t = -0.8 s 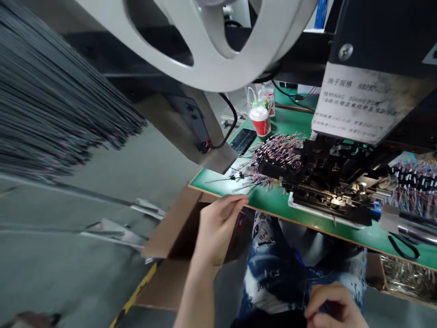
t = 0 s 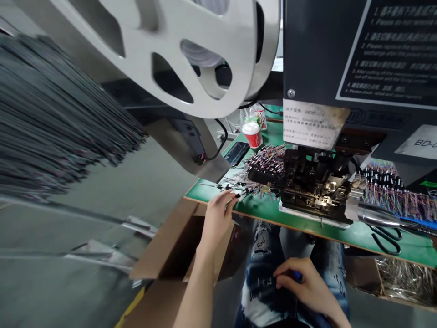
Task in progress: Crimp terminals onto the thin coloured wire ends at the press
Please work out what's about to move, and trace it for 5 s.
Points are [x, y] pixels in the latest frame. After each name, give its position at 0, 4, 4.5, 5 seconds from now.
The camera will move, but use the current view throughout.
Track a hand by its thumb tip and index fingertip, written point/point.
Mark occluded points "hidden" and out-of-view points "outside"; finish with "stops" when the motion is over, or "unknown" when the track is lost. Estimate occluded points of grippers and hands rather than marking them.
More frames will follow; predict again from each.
small bundle of thin coloured wires with black sleeve: [237, 196] [315, 245] [321, 250] [320, 255]
right hand: [271, 276]/[269, 282] [312, 254]/[308, 249] [317, 261]/[315, 251] [320, 264]/[314, 255]

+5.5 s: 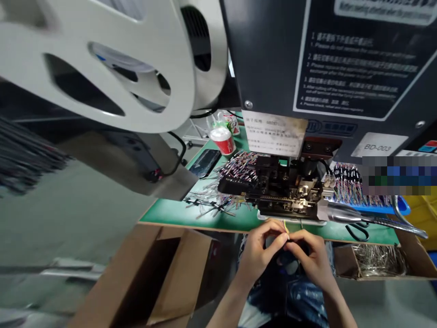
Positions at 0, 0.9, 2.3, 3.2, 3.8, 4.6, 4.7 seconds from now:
small bundle of thin coloured wires with black sleeve: [288, 238] [289, 252] [295, 228] [295, 228] [299, 222] [295, 218] [295, 217]
left hand: [287, 235]/[285, 240] [283, 251]/[284, 263] [298, 243]/[301, 243] [296, 237]/[306, 235] [296, 230]/[305, 236] [292, 224]/[302, 225] [292, 223]/[302, 226]
right hand: [285, 243]/[283, 245] [291, 252]/[288, 262] [297, 226]/[295, 222] [298, 225]/[294, 222] [300, 220]/[297, 219] [299, 213]/[293, 212] [298, 214]/[292, 211]

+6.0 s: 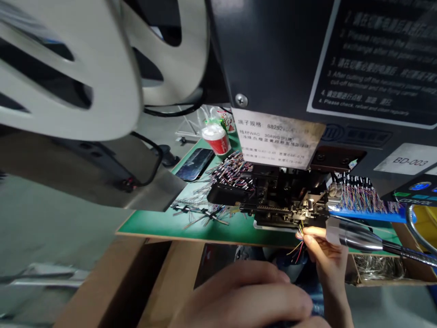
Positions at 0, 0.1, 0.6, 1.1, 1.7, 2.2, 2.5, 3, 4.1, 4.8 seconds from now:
small bundle of thin coloured wires with black sleeve: [302, 241] [300, 243] [302, 250] [305, 248] [295, 232] [295, 230] [296, 230] [296, 236] [296, 232] [296, 230]
right hand: [302, 239]/[302, 235] [301, 239]/[302, 235] [305, 247]/[300, 245] [305, 248]/[303, 244] [299, 229]/[293, 227] [297, 227]/[294, 223] [297, 226]/[293, 224] [299, 234]/[296, 238] [299, 225]/[297, 228] [299, 223]/[293, 223]

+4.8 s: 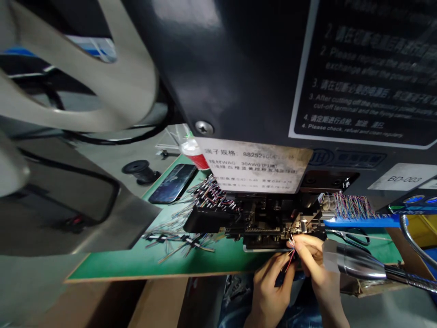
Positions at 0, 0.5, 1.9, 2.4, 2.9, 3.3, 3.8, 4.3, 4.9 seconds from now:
left hand: [287, 260]/[297, 256] [287, 277]/[290, 273] [288, 273]/[293, 272] [291, 265]/[296, 264] [290, 262]/[296, 264] [290, 275]/[293, 278] [289, 262]/[297, 262] [288, 262]/[298, 262] [287, 270]/[293, 270]
right hand: [295, 241]/[289, 240] [294, 252]/[290, 260] [295, 251]/[289, 253] [297, 246]/[290, 244] [296, 241]/[288, 238] [295, 251]/[288, 256] [297, 242]/[290, 243] [296, 240]/[288, 239] [296, 247]/[293, 246]

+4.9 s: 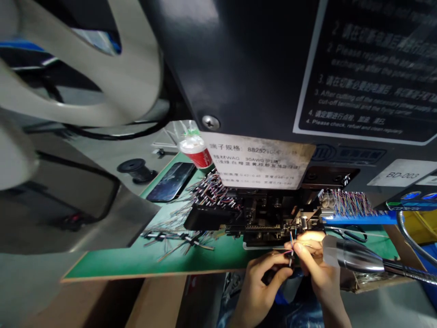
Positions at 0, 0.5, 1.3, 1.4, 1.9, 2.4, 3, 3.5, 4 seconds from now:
left hand: [287, 266]/[292, 267] [288, 260]/[295, 261] [286, 261]/[294, 263] [287, 259]/[296, 262] [286, 259]/[297, 263] [285, 271]/[294, 273] [284, 258]/[293, 261] [281, 265]/[291, 271] [281, 253]/[292, 258]
right hand: [295, 244]/[292, 243] [294, 238]/[289, 234] [296, 242]/[295, 240] [297, 239]/[293, 237] [294, 238]/[289, 235] [295, 249]/[290, 261] [295, 238]/[291, 235] [293, 251]/[291, 258] [297, 242]/[296, 244]

